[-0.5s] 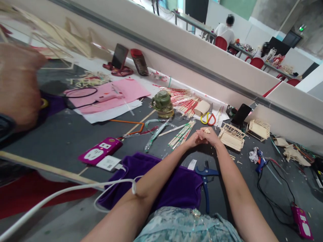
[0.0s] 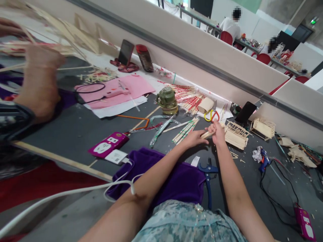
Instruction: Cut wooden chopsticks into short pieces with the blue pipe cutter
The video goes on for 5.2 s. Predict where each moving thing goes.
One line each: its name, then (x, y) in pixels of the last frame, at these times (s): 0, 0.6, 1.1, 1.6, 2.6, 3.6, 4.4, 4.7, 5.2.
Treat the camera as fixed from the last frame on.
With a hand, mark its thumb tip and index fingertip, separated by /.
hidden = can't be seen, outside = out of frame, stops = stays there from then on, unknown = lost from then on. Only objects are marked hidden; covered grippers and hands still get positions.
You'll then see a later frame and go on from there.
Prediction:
bundle of bare wooden chopsticks: (207, 134) (196, 139) (191, 132) (189, 132) (191, 131) (199, 128) (197, 126) (198, 127) (193, 130)
left hand: (207, 142)/(203, 140) (187, 136)/(187, 137) (184, 134)/(182, 134) unknown
right hand: (216, 117)/(217, 129) (202, 123)/(205, 124) (205, 131)/(204, 128) (187, 138)/(188, 130) (192, 137)/(192, 133) (199, 136)/(199, 131) (202, 130)/(197, 127) (204, 132)/(201, 130) (191, 138)/(187, 139)

